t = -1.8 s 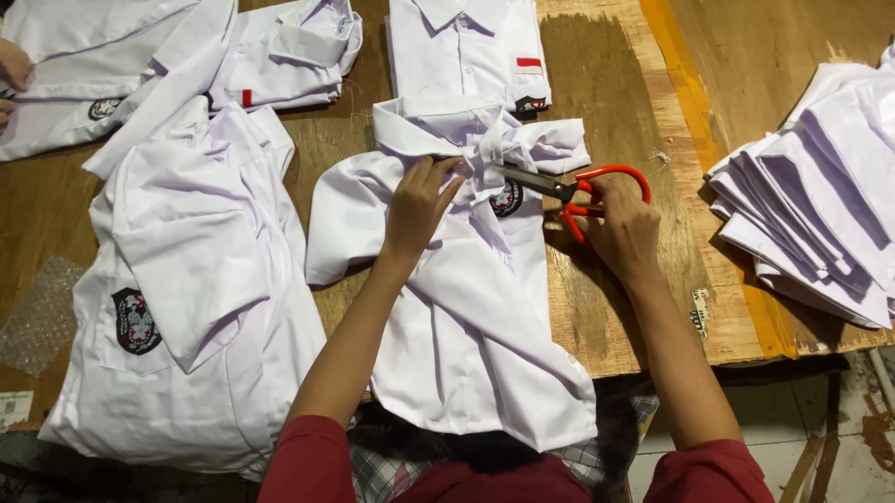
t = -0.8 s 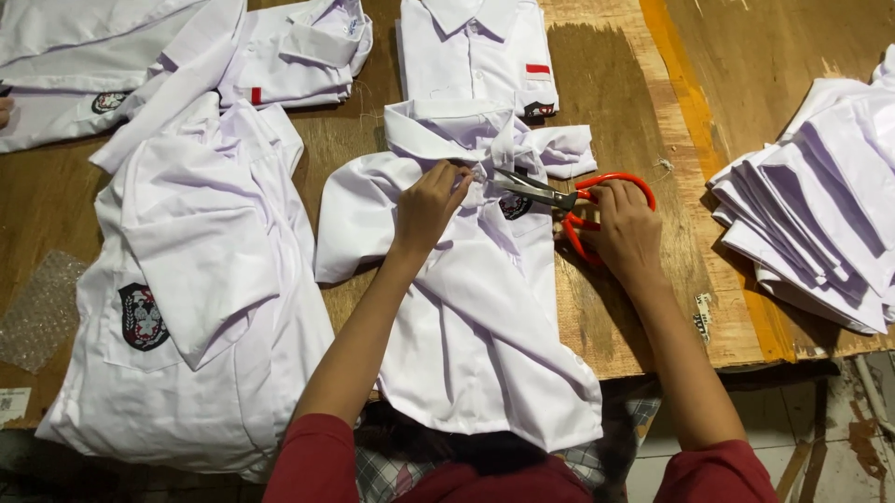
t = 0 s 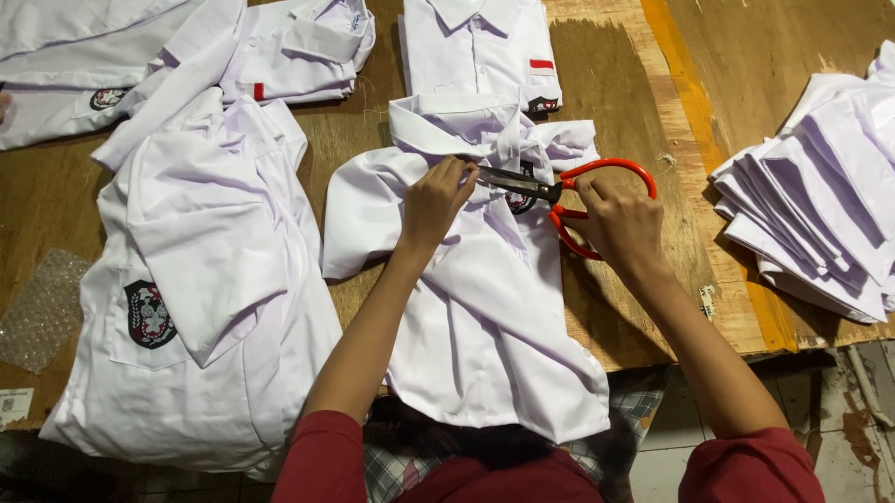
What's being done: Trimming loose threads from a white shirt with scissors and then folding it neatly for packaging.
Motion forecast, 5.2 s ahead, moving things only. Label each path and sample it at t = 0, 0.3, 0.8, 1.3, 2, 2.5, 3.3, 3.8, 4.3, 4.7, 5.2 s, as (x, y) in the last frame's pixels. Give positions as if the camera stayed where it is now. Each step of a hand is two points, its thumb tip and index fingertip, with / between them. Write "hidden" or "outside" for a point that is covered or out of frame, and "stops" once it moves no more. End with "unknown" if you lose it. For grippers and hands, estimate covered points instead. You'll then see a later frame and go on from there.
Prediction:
red-handled scissors: (555, 194) (556, 193) (555, 190) (593, 201) (654, 207) (672, 203) (664, 204) (687, 206) stops
white short-sleeved shirt: (475, 265) (477, 265) (476, 266) (476, 265) (476, 260) (480, 262) (478, 265) (482, 265) (482, 262) (471, 260) (490, 247)
left hand: (478, 172)/(464, 173) (478, 173)/(464, 175) (478, 172)/(465, 176) (464, 169)/(462, 175) (555, 302)/(543, 289) (503, 238)/(515, 210) (448, 214)/(445, 212) (547, 251)/(565, 235) (452, 178)/(446, 159) (399, 171)/(379, 157) (413, 144)/(407, 126)
right hand: (564, 223)/(582, 188) (565, 221)/(582, 187) (578, 220)/(588, 189) (587, 235)/(605, 201) (632, 226)/(655, 212) (648, 227)/(676, 210) (644, 220)/(654, 200) (567, 268)/(568, 268) (504, 144)/(516, 121) (506, 142)/(520, 108) (582, 187)/(602, 151)

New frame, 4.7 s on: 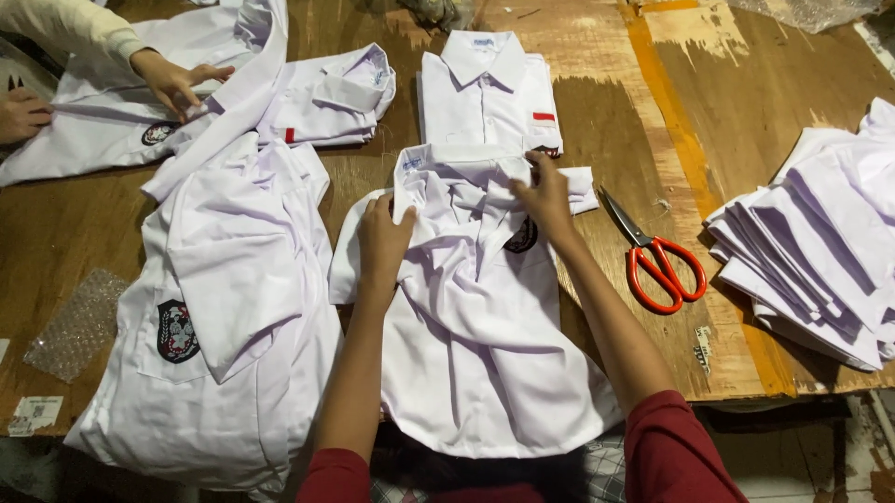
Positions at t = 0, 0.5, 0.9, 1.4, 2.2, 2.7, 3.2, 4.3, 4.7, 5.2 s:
white short-sleeved shirt: (475, 293) (491, 280) (492, 288) (488, 295) (494, 299) (491, 299) stops
left hand: (412, 209)/(394, 196) (423, 186)/(420, 170) (420, 196)/(420, 182) (401, 200)/(400, 184) (508, 239)/(501, 243) (487, 231)/(487, 236) (502, 239)/(494, 241) (495, 244)/(489, 243) (494, 241)/(493, 241) (501, 242)/(496, 243)
right hand: (511, 185)/(525, 155) (577, 229)/(595, 196) (559, 232)/(575, 202) (545, 241)/(558, 218) (517, 263)/(520, 227) (525, 256)/(525, 230) (531, 243)/(520, 229) (515, 257)/(516, 229) (517, 258)/(508, 232) (510, 249)/(506, 240)

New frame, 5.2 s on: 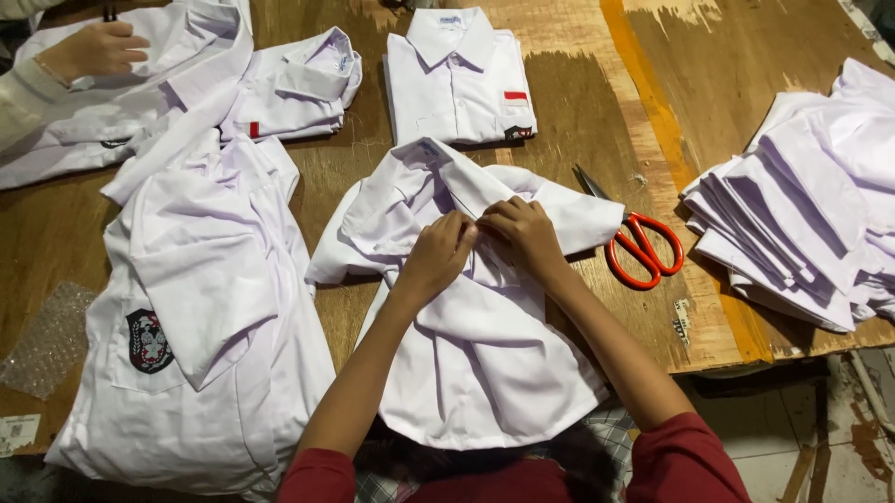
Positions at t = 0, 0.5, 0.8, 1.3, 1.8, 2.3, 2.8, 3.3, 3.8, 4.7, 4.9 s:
red-handled scissors: (625, 226) (625, 226) (625, 226) (632, 226) (638, 224) (576, 259) (569, 253) (563, 252) (558, 248) (603, 248) (596, 255)
left hand: (476, 227)/(471, 228) (470, 232)/(481, 235) (489, 231)/(486, 235) (486, 225)/(486, 232) (486, 227)/(482, 226) (485, 224)/(481, 225) (483, 223)/(480, 220) (484, 222)/(478, 220) (484, 224)/(479, 219) (568, 296)/(563, 287) (503, 242)/(515, 233)
right hand: (486, 232)/(482, 224) (476, 236)/(482, 240) (479, 261)/(481, 253) (638, 252)/(637, 243) (631, 249)/(653, 250) (574, 290)/(592, 256) (584, 291)/(594, 245) (572, 282)/(584, 245) (571, 277)/(582, 243) (597, 273)/(615, 250) (588, 277)/(605, 254)

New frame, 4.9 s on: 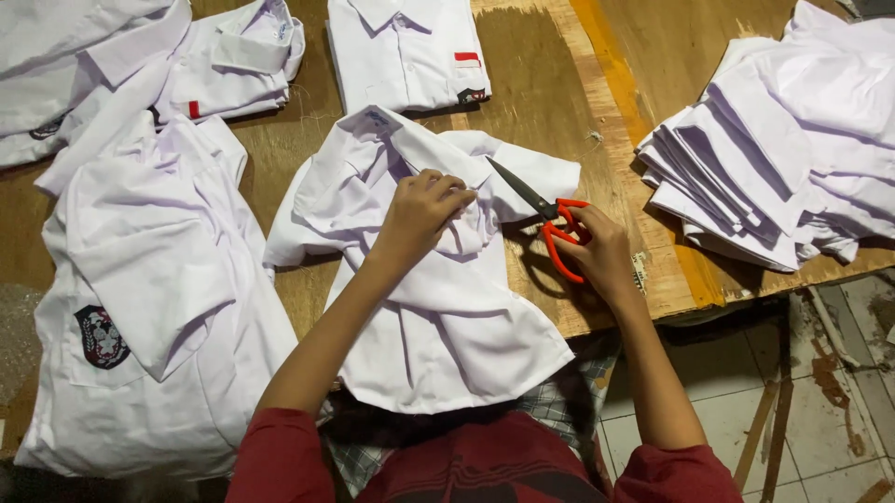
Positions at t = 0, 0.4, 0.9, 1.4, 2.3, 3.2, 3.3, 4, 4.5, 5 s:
red-handled scissors: (551, 214) (534, 217) (501, 184) (499, 184) (498, 185) (503, 155) (504, 148) (511, 146) (514, 144) (519, 145)
left hand: (459, 208)/(470, 198) (471, 209)/(473, 200) (458, 212)/(450, 202) (436, 213)/(433, 211) (449, 213)/(441, 214) (476, 193)/(461, 193) (472, 193)/(457, 194) (472, 197)/(467, 187) (480, 187)/(470, 188) (476, 187)/(466, 186)
right hand: (546, 237)/(560, 213) (530, 242)/(542, 219) (462, 224)/(493, 206) (462, 223)/(491, 206) (466, 224)/(490, 208) (470, 184)/(495, 183) (465, 183)/(495, 173) (478, 179)/(502, 167) (478, 175)/(502, 168) (509, 156)/(512, 169)

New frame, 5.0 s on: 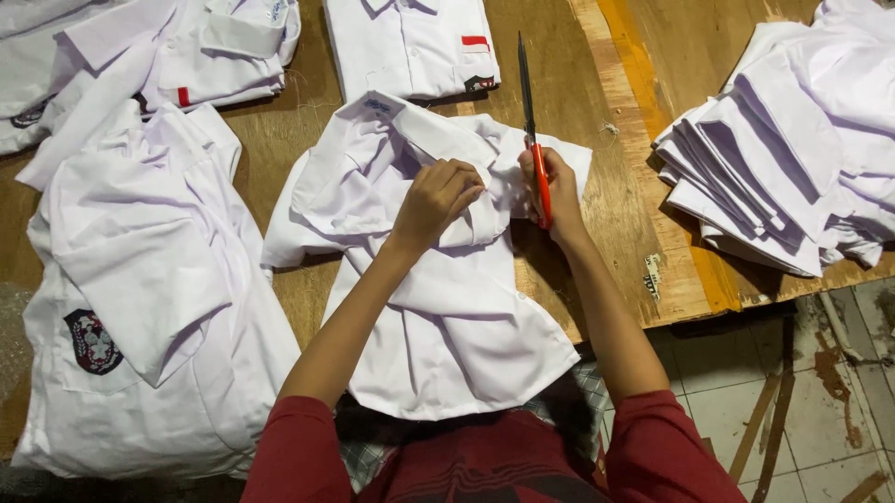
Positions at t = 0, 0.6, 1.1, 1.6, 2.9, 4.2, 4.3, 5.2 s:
red-handled scissors: (533, 141) (576, 211) (565, 210) (557, 208) (533, 176) (460, 182) (466, 181) (430, 201)
left hand: (486, 187)/(475, 186) (485, 186)/(474, 183) (486, 187)/(476, 184) (489, 188)/(474, 186) (471, 185)/(479, 178) (417, 210)/(410, 227) (416, 213)/(410, 228) (384, 229)/(381, 190)
right hand: (522, 153)/(524, 166) (594, 252)/(603, 207) (582, 242)/(590, 205) (574, 240)/(580, 204) (497, 213)/(524, 198) (428, 230)/(448, 202) (432, 224)/(457, 201) (420, 232)/(437, 208)

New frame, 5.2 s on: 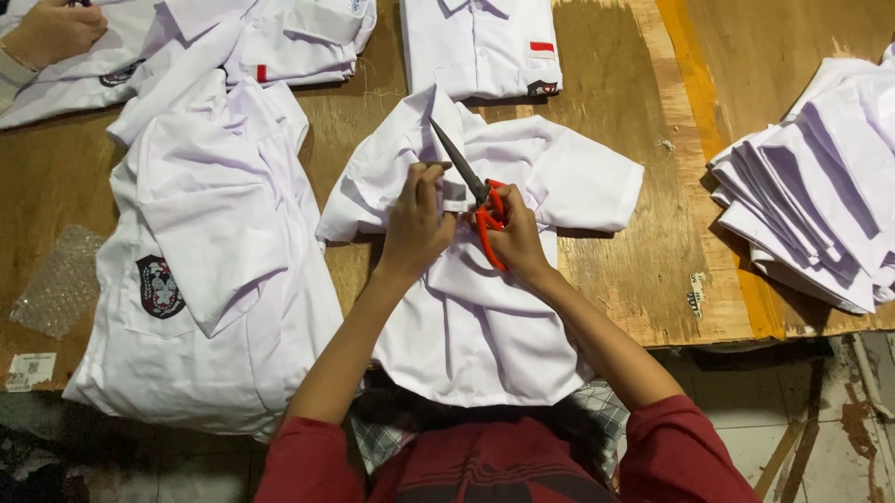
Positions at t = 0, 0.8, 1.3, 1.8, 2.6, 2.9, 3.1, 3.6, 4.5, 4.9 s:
red-handled scissors: (482, 196) (458, 195) (459, 191) (520, 196) (524, 239) (521, 236) (520, 237) (521, 234) (670, 250) (661, 232)
left hand: (437, 216)/(442, 177) (439, 234)/(435, 214) (443, 225)/(438, 218) (439, 223)/(434, 217) (443, 219)/(432, 219) (444, 219)/(433, 218) (444, 219)/(433, 219) (443, 215)/(432, 216) (506, 268)/(510, 259) (441, 192)/(431, 168)
right hand: (469, 224)/(489, 203) (451, 226)/(466, 201) (450, 222)/(464, 195) (529, 222)/(535, 185) (546, 267)/(546, 233) (543, 263)/(545, 231) (543, 263)/(541, 231) (544, 256)/(543, 227) (653, 269)/(684, 270) (654, 258)/(677, 249)

